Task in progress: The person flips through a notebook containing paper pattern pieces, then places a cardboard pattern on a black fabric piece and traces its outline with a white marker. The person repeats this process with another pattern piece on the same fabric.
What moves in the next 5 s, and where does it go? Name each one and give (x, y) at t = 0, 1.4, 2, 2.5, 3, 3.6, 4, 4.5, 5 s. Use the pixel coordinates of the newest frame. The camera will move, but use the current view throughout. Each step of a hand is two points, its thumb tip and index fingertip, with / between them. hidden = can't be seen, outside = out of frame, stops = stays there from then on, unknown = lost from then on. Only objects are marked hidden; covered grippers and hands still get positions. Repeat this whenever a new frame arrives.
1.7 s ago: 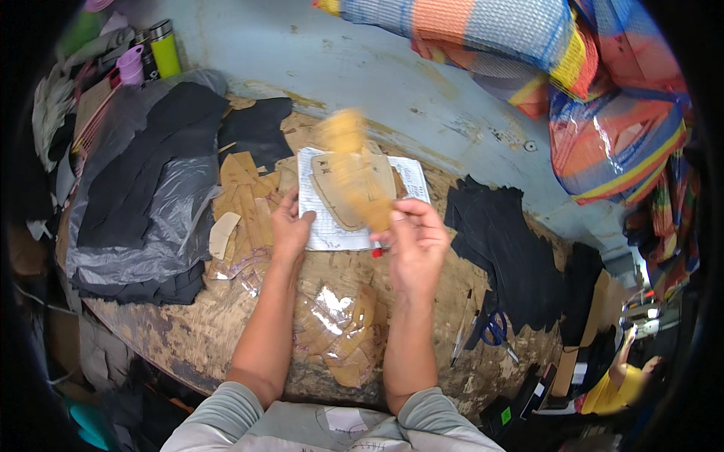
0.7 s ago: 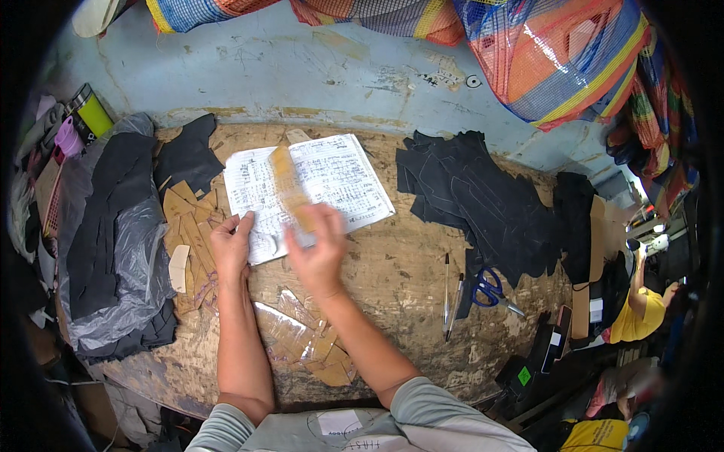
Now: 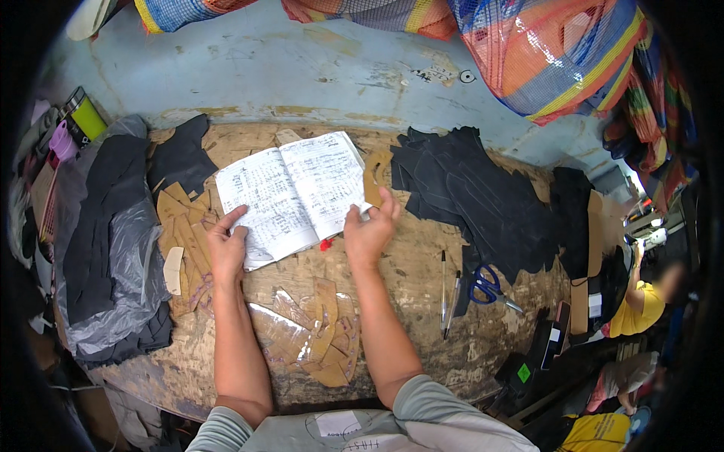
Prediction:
slotted cardboard pattern strip: (374, 177) (364, 195) (369, 180) (304, 194) (401, 184) (320, 179) (369, 182) (331, 181) (423, 174)
left hand: (245, 225)/(244, 209) (242, 216)/(248, 216) (242, 216)/(248, 216) (231, 211)/(240, 212) (241, 208)/(247, 213) (246, 213)/(246, 211) (242, 207)/(251, 207) (238, 201)/(248, 212) (236, 205)/(248, 208)
right hand: (354, 208)/(384, 186) (351, 217)/(370, 216) (351, 207)/(363, 199) (270, 224)/(284, 219) (366, 201)/(378, 196) (283, 223)/(319, 189) (329, 212)/(357, 194) (292, 227)/(328, 193) (365, 184)/(405, 179)

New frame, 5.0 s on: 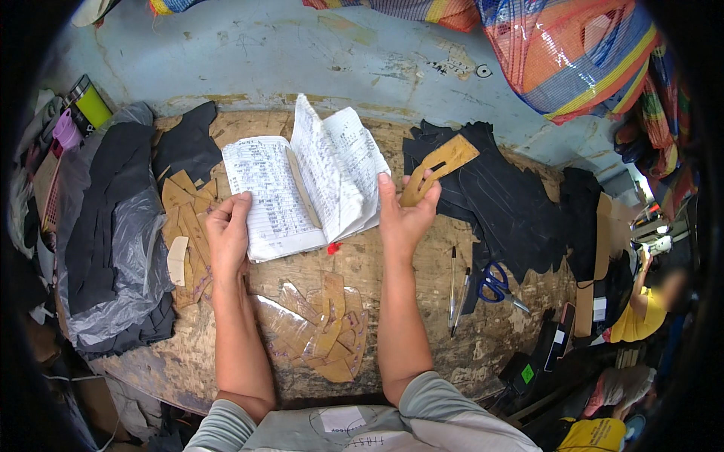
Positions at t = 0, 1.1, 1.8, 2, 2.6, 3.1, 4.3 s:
slotted cardboard pattern strip: (438, 168) (397, 157) (294, 190) (323, 171) (337, 154) (392, 163) (343, 164)
left hand: (244, 194)/(256, 198) (255, 217)/(241, 180) (258, 214)/(246, 186) (257, 207)/(248, 182) (246, 218)/(244, 189) (245, 218)/(242, 190) (252, 198)/(249, 187)
right hand: (378, 176)/(419, 172) (327, 207)/(392, 159) (270, 234)/(316, 182) (288, 223)/(331, 176) (313, 204)/(345, 161) (358, 195)/(384, 171) (313, 219)/(337, 169)

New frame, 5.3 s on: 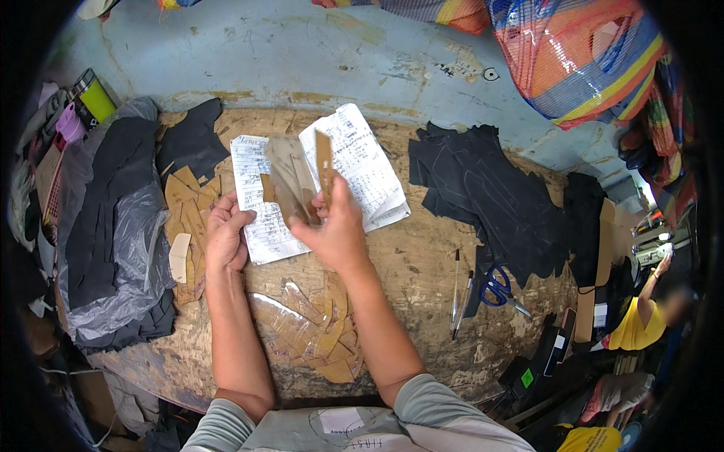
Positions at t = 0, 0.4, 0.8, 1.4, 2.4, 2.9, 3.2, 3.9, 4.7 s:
red-covered notebook: (317, 188) (313, 193) (330, 188) (354, 175) (328, 159) stops
slotted cardboard pattern strip: (325, 165) (402, 159) hidden hidden hidden hidden hidden hidden hidden
stack of brown cardboard patterns: (192, 229) (192, 229) (192, 229) (192, 229) (192, 229) (189, 227) (197, 216) (192, 233) (176, 205)
left hand: (253, 214)/(251, 188) (252, 212)/(250, 186) (261, 198)/(264, 173) (353, 253)/(349, 225) (209, 280)/(194, 263) (215, 276)/(205, 257) (196, 277)/(186, 259) (170, 224)/(170, 215) (146, 218)/(163, 186)
right hand: (296, 217)/(327, 173) (371, 186)/(399, 162) (353, 183)/(366, 170) (375, 198)/(381, 198) (257, 238)/(281, 230) (197, 233)/(228, 215) (203, 224)/(222, 196) (234, 248)/(226, 214) (212, 235)/(218, 193)

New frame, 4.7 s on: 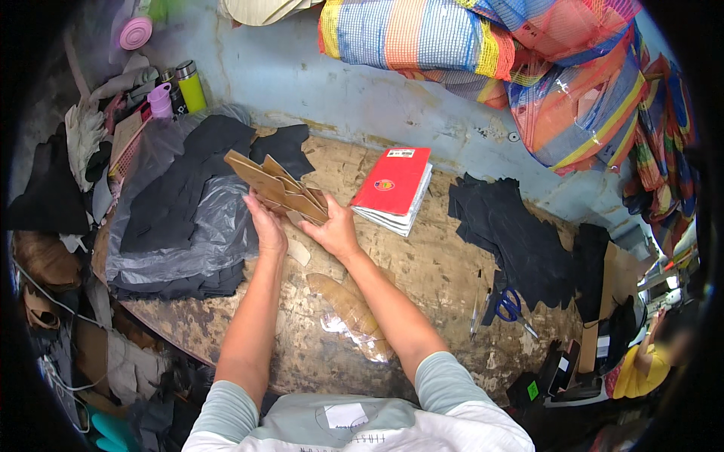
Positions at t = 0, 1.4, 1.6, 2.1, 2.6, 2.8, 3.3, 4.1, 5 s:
stack of brown cardboard patterns: (281, 190) (270, 186) (274, 186) (286, 195) (321, 183) (330, 188) (325, 208) (454, 241) (454, 236)
long slotted cardboard pattern piece: (247, 169) (216, 191) (214, 195) (237, 238) (287, 228) (297, 238) (308, 236) (390, 252) hidden
left hand: (244, 195)/(256, 178) (282, 207)/(266, 192) (282, 203)/(266, 190) (294, 212)/(276, 200) (344, 221)/(311, 186) (346, 236)/(308, 198) (307, 268)/(300, 262) (384, 263)/(371, 240) (424, 249)/(425, 244)
right hand: (299, 221)/(312, 192) (293, 215)/(310, 194) (293, 223)/(310, 197) (307, 209)/(320, 204) (338, 189)/(325, 193) (348, 189)/(325, 191) (342, 194)/(320, 201) (439, 242)/(422, 240) (456, 237)/(430, 236)

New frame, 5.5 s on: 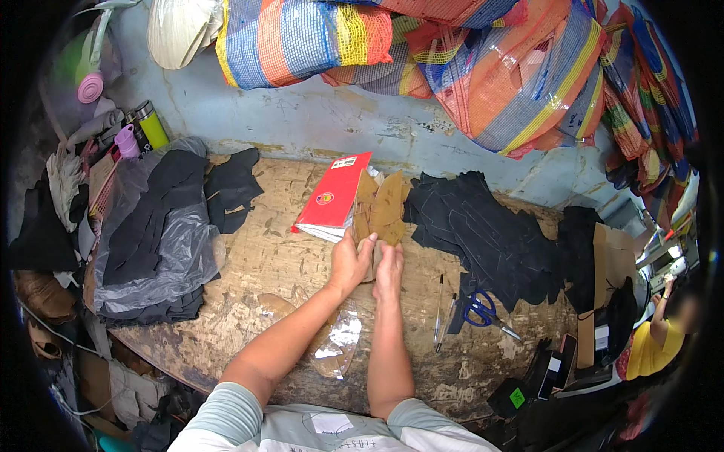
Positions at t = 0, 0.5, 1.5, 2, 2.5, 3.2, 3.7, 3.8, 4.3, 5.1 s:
red-covered notebook: (334, 197) (334, 197) (311, 207) (320, 212) (322, 212) (307, 213) (326, 216) (322, 224) (301, 191) (293, 174)
stack of brown cardboard patterns: (381, 211) (400, 210) (374, 209) (311, 190) (299, 204) (287, 208) hidden hidden hidden hidden
pile of glossy taped cardboard patterns: (329, 339) (329, 339) (329, 339) (329, 339) (329, 339) (329, 339) (329, 339) (329, 339) (329, 339) (315, 325)
left hand: (376, 235)/(362, 228) (384, 221)/(370, 213) (274, 219)/(288, 220) (281, 232)/(299, 240) (285, 234)/(300, 236) (260, 231)/(272, 228) (299, 243)/(308, 227) (303, 254)/(318, 240) (262, 240)/(256, 218) (224, 241)/(222, 231)
right hand: (385, 242)/(384, 233) (385, 250)/(401, 227) (361, 241)/(382, 220) (308, 222)/(330, 200) (302, 230)/(320, 204) (304, 234)/(316, 234) (367, 198)/(363, 222) (354, 208)/(349, 226) (307, 199)/(313, 198) (303, 341)/(331, 298)

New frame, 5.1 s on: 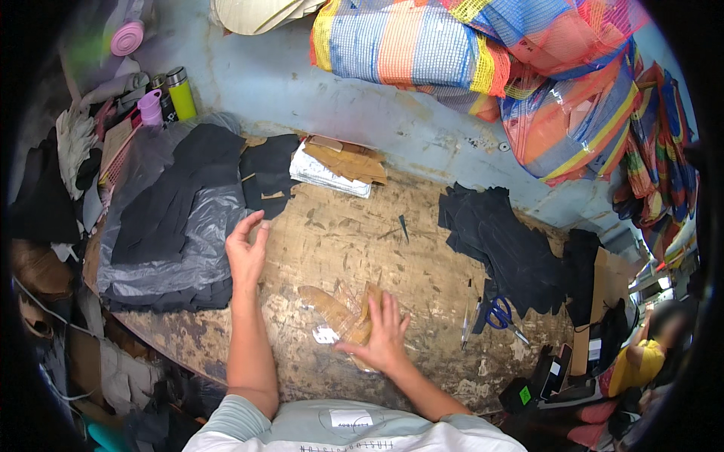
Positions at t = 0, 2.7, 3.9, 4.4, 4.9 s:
pile of glossy taped cardboard patterns: (348, 320) (343, 277) (343, 277) (343, 254) (372, 239)
slim pen with black cap: (466, 322) (400, 302) (391, 302) hidden hidden
black fabric piece: hidden (187, 286) (185, 277) (275, 322) (308, 326)
translucent grey plastic sheet: (207, 235) (203, 228) (197, 218) (210, 241) (210, 241)
left hand: (264, 228)/(262, 216) (180, 286)/(163, 250) (131, 229)/(128, 201) (312, 363)/(322, 338) (267, 331)/(229, 314)
right hand: (339, 335)/(368, 294) (427, 296)/(417, 297) (421, 296)/(410, 297) (342, 297)/(349, 271) (347, 293)/(367, 270)

